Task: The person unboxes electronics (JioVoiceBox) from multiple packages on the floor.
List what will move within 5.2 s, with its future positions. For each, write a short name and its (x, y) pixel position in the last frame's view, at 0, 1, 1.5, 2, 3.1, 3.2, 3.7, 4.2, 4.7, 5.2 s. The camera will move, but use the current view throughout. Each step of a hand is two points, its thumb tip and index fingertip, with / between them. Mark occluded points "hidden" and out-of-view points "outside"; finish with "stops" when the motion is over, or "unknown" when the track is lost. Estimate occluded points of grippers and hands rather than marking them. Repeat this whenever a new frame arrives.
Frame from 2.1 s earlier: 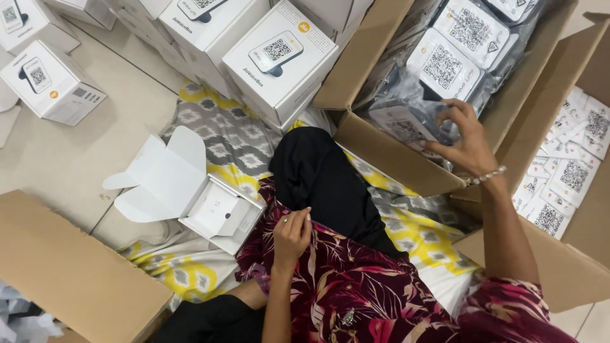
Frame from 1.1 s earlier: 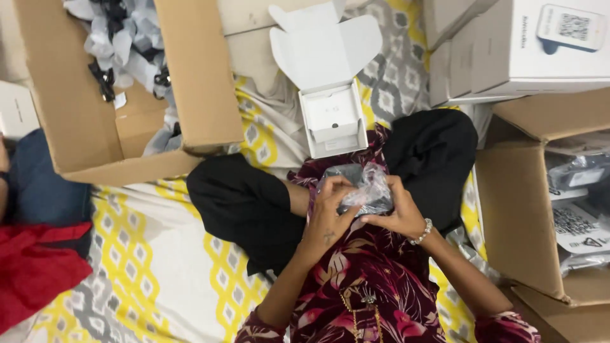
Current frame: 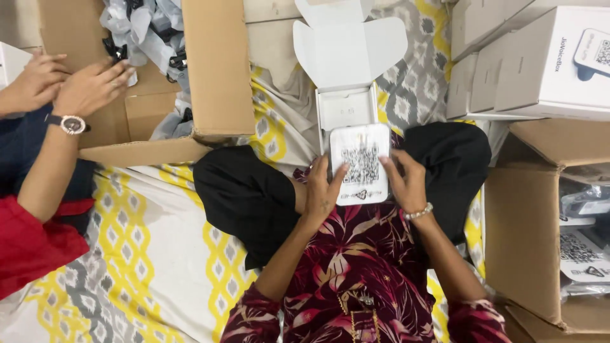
plastic-wrapped QR speaker: (360, 164) (343, 113) (318, 107) (340, 119) (340, 119) (340, 119) (340, 119) (340, 119) hidden hidden
white QR code card: hidden hidden hidden hidden (521, 204) (478, 195) (373, 151) (367, 127) (363, 124) (359, 123)
left hand: (349, 165)/(338, 152) (332, 112)/(324, 94) (371, 112)/(369, 81) (541, 278)/(580, 271) (451, 157)/(494, 161) (386, 152)/(430, 148) (344, 161)/(342, 151) (362, 157)/(361, 157) (322, 109)/(309, 108) (317, 91)/(313, 96)
right hand: (381, 164)/(384, 157) (350, 133)/(361, 105) (448, 172)/(455, 151) (579, 329)/outside (500, 223)/(506, 220) (477, 208)/(482, 204) (412, 136)/(402, 128) (348, 143)/(353, 114) (346, 149)/(339, 117) (344, 141)/(345, 120)

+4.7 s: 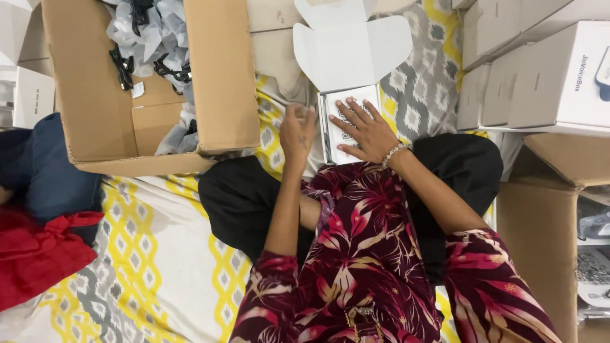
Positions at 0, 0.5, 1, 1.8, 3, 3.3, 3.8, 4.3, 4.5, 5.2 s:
white JioVoiceBox retail box: (350, 119) (345, 114) (357, 126) (352, 111) (358, 121) (358, 125) (357, 121) (349, 139) (350, 134) (340, 134)
left hand: (314, 108)/(302, 107) (307, 90)/(304, 95) (335, 152)/(334, 146) (329, 135)/(319, 122) (331, 135)/(326, 126) (338, 150)/(333, 140) (338, 150)/(337, 147) (364, 196)/(348, 179) (358, 199)/(349, 210) (311, 118)/(303, 108)
right hand: (338, 148)/(331, 116) (337, 141)/(337, 119) (349, 144)/(348, 127) (380, 93)/(387, 98) (384, 116)/(388, 120) (379, 128)/(388, 117) (415, 108)/(411, 90) (354, 153)/(352, 137) (357, 148)/(373, 107) (402, 98)/(364, 112)

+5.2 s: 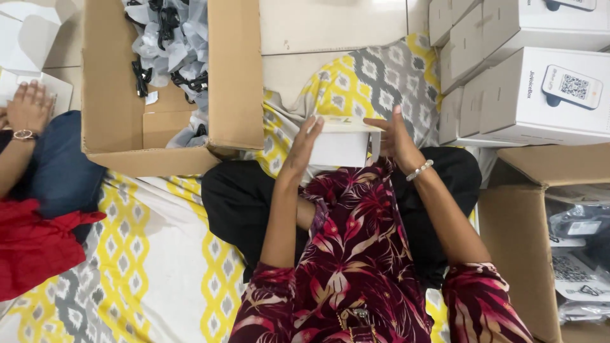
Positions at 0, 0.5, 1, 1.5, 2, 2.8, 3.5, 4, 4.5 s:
white JioVoiceBox retail box: (341, 142) (338, 126) (335, 122) (337, 148) (361, 126) (592, 4) hidden hidden hidden
left hand: (320, 120)/(311, 116) (305, 102)/(321, 101) (319, 125)/(304, 106) (318, 157)/(306, 135) (323, 147)/(317, 130) (361, 216)/(346, 190) (221, 201)/(208, 188) (164, 244)/(133, 236) (160, 225)/(150, 215)
right hand: (398, 109)/(364, 123) (368, 100)/(362, 107) (359, 151)/(351, 116) (363, 158)/(367, 134) (384, 153)/(405, 129) (543, 32)/(582, 48) (267, 183)/(270, 158) (217, 212)/(205, 208) (220, 208)/(204, 209)

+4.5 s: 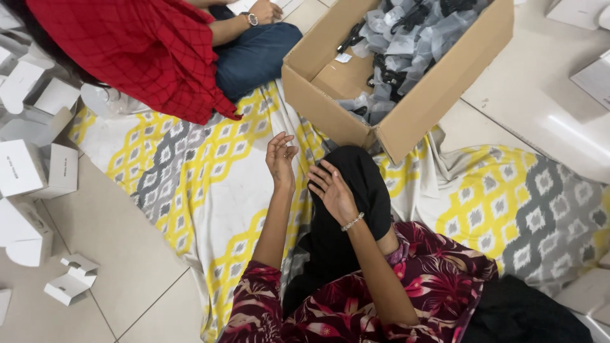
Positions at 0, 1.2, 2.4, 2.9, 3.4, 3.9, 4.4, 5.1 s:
white JioVoiceBox retail box: hidden hidden (287, 146) (280, 148) (282, 148) (474, 196) (473, 213) (493, 221)
left hand: (285, 146)/(284, 134) (608, 285)/(580, 265) (341, 147)/(345, 135) (256, 123)/(252, 136) (244, 138)/(250, 134) (421, 210)/(415, 213) (433, 225)/(430, 231) (451, 253)/(465, 235)
right hand: (338, 171)/(322, 161) outside (433, 218)/(433, 198) (294, 162)/(294, 166) (295, 173)/(307, 155) (526, 198)/(504, 188) (468, 253)/(496, 213) (565, 236)/(572, 231)

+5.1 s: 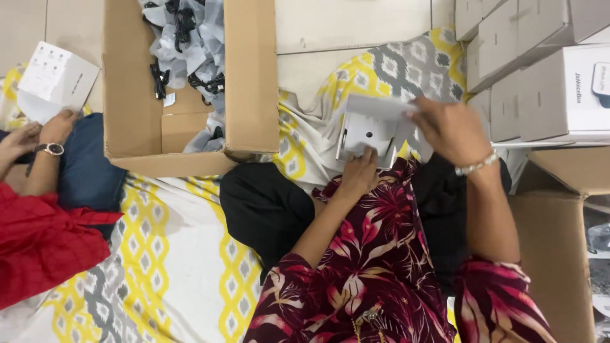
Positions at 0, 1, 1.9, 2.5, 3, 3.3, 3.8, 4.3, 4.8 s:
white JioVoiceBox retail box: (369, 136) (363, 150) (371, 151) stops
plastic-wrapped QR speaker: outside outside outside (493, 211) (406, 187) (384, 160) (382, 153) (378, 158) (368, 153)
left hand: (375, 175)/(374, 152) (382, 167)/(382, 181) (508, 261)/(504, 250) (483, 213)/(523, 192) (416, 219)/(404, 182) (368, 147)/(378, 148) (371, 138)/(361, 147) (378, 174)/(377, 151) (372, 175)/(372, 152)
right hand: (411, 116)/(413, 106) (445, 196)/(451, 178) outside (461, 243)/(554, 207) (389, 211)/(432, 175) (379, 204)/(403, 155) (380, 181)/(398, 148) (383, 174)/(390, 147) (384, 187)/(390, 157)

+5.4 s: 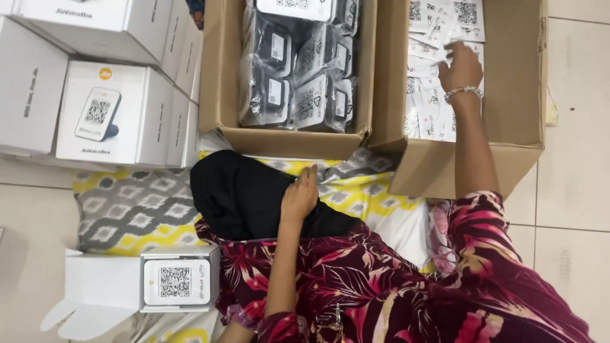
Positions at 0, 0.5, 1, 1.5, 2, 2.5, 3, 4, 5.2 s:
white JioVoiceBox retail box: (177, 280) (177, 280) (177, 280) (177, 280) (177, 280) (177, 280) (177, 280) (158, 302) (178, 286)
white QR code card: hidden hidden (427, 71) (264, 141) (163, 312) (164, 320) (167, 308) (158, 319) (188, 302)
left hand: (314, 186)/(312, 167) (313, 187)/(311, 176) (310, 190)/(308, 178) (234, 233)/(226, 211) outside (133, 311)/(129, 308) (125, 330)/(107, 335) outside outside
right hand: (435, 67)/(442, 54) (410, 133)/(404, 102) (434, 62)/(444, 62) (266, 124)/(275, 116) outside/(208, 338) (179, 339)/(156, 342) (174, 334)/(141, 311) (167, 329)/(149, 317) (177, 280)/(175, 273)

